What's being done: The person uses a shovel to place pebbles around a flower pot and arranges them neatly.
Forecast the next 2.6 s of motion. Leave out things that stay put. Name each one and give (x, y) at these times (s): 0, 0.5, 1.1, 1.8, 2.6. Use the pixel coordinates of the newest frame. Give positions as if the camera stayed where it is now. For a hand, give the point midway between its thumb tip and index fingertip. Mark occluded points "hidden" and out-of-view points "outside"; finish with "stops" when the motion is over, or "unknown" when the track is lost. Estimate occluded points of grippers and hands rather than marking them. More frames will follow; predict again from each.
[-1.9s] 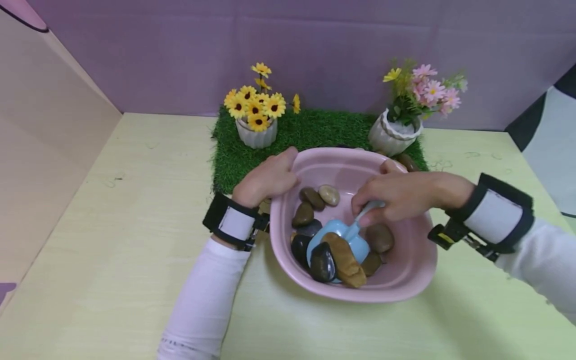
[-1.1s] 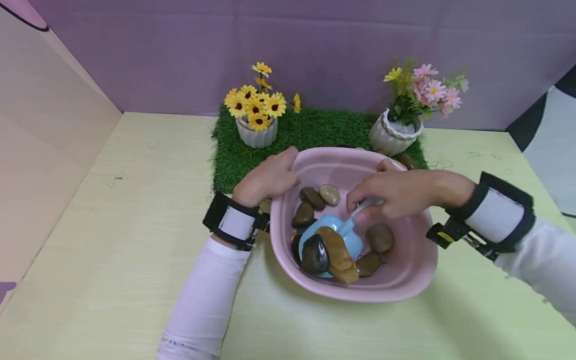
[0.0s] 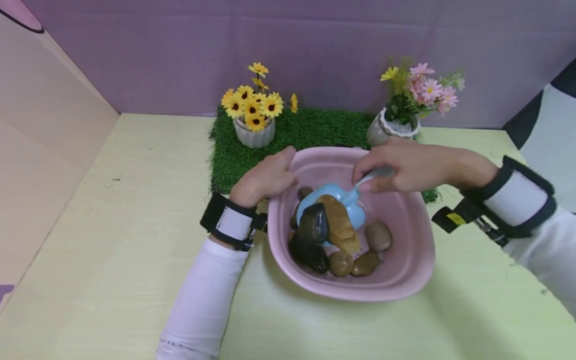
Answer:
light blue plastic shovel: (335, 205) (339, 182) (350, 146) (360, 124) hidden
glossy black pebble: (313, 223) (318, 198) (328, 156) (339, 126) hidden
long orange-tan pebble: (339, 223) (344, 201) (353, 161) (359, 133) hidden
right hand: (360, 193) (364, 172) (378, 143) (394, 125) unknown

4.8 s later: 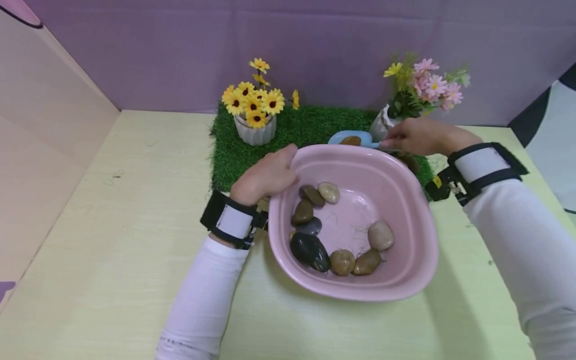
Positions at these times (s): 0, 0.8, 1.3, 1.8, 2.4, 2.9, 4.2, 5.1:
light blue plastic shovel: (355, 140) (354, 139) (359, 134) (363, 125) (354, 129) (350, 160) (352, 179) (348, 195)
long orange-tan pebble: (351, 142) (305, 145) hidden hidden hidden hidden hidden hidden
right hand: (382, 148) (379, 142) (388, 135) (395, 126) (392, 119) (382, 143) (379, 163) (378, 201)

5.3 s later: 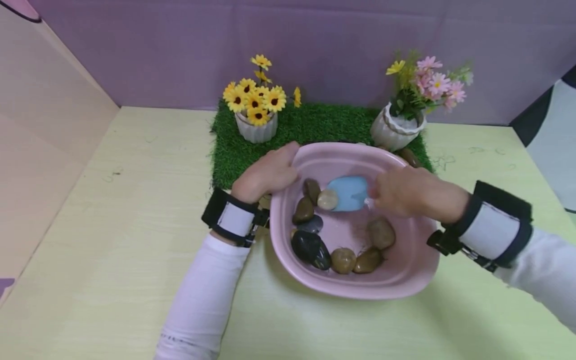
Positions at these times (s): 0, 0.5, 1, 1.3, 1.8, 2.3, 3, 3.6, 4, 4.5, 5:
light blue plastic shovel: (347, 194) (332, 196) (331, 194) (330, 194) (327, 201) (325, 207) (323, 221) (329, 237) (332, 238) (342, 224) (346, 208)
cream oval pebble: (327, 200) (319, 204) (321, 205) (321, 207) (322, 214) (324, 224) (321, 238) (332, 253) (337, 254) (350, 240) (352, 222)
smooth brown pebble: (311, 190) (310, 189) (308, 190) (307, 193) (305, 200) (303, 212) (301, 226) (306, 246) (309, 249) (319, 233) (320, 214)
round dark grey pebble: (311, 223) (316, 223) (319, 225) (321, 227) (323, 230) hidden hidden (327, 215) stops
large black pebble: (305, 244) (305, 244) (305, 244) (305, 244) (306, 248) (316, 254) (323, 260) (337, 269) (336, 265) (334, 260) (334, 260)
olive-brown triangular pebble: (303, 209) (299, 210) (300, 211) (301, 213) (300, 218) (300, 233) (301, 228) (303, 224) stops
right hand: (378, 200) (358, 203) (359, 197) (356, 195) (353, 199) (351, 202) (355, 219) (353, 229) (354, 228) (375, 216) (386, 207)

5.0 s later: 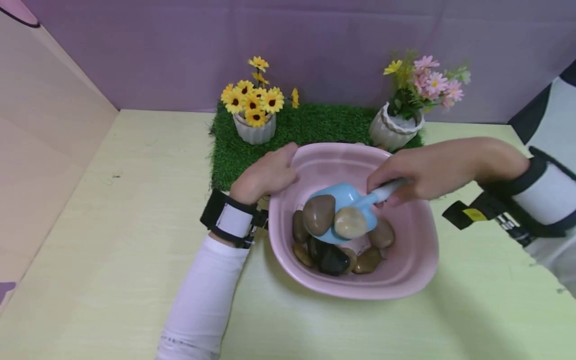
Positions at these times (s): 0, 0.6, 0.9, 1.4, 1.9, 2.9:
light blue plastic shovel: (345, 208) (348, 177) (350, 167) (341, 133) (338, 113) hidden
cream oval pebble: (350, 222) (354, 190) (355, 180) (344, 143) (342, 124) hidden
smooth brown pebble: (319, 214) (324, 180) (324, 172) (318, 133) (319, 111) hidden
right hand: (384, 207) (385, 177) (382, 169) (376, 147) (373, 124) unknown

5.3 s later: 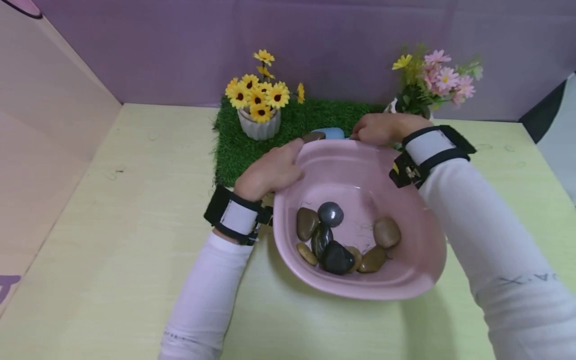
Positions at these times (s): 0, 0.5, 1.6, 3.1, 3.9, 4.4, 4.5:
light blue plastic shovel: (329, 134) (329, 133) (328, 130) (340, 107) (339, 171) (343, 182) (345, 184)
smooth brown pebble: (313, 137) (313, 136) (301, 135) stops
right hand: (352, 137) (349, 136) (352, 138) (379, 99) (354, 155) (360, 164) (364, 165)

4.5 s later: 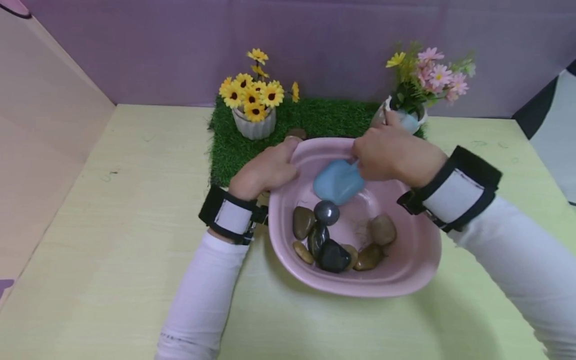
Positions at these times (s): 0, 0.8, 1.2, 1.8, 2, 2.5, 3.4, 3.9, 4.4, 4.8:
light blue plastic shovel: (340, 182) (337, 203) (335, 211) (331, 220) (329, 221) (332, 227) (332, 223) (332, 230) (329, 225) (330, 226)
round dark grey pebble: (327, 212) (331, 217) (329, 219) (328, 231) (328, 232) (331, 239) stops
large black pebble: (333, 256) (333, 256) (333, 256) (331, 256) (330, 257) (333, 258) (344, 258) (345, 260) (339, 262) (339, 262)
right hand: (359, 163) (356, 188) (357, 200) (345, 208) (345, 211) (345, 218) (350, 212) (346, 221) (348, 214) (350, 217)

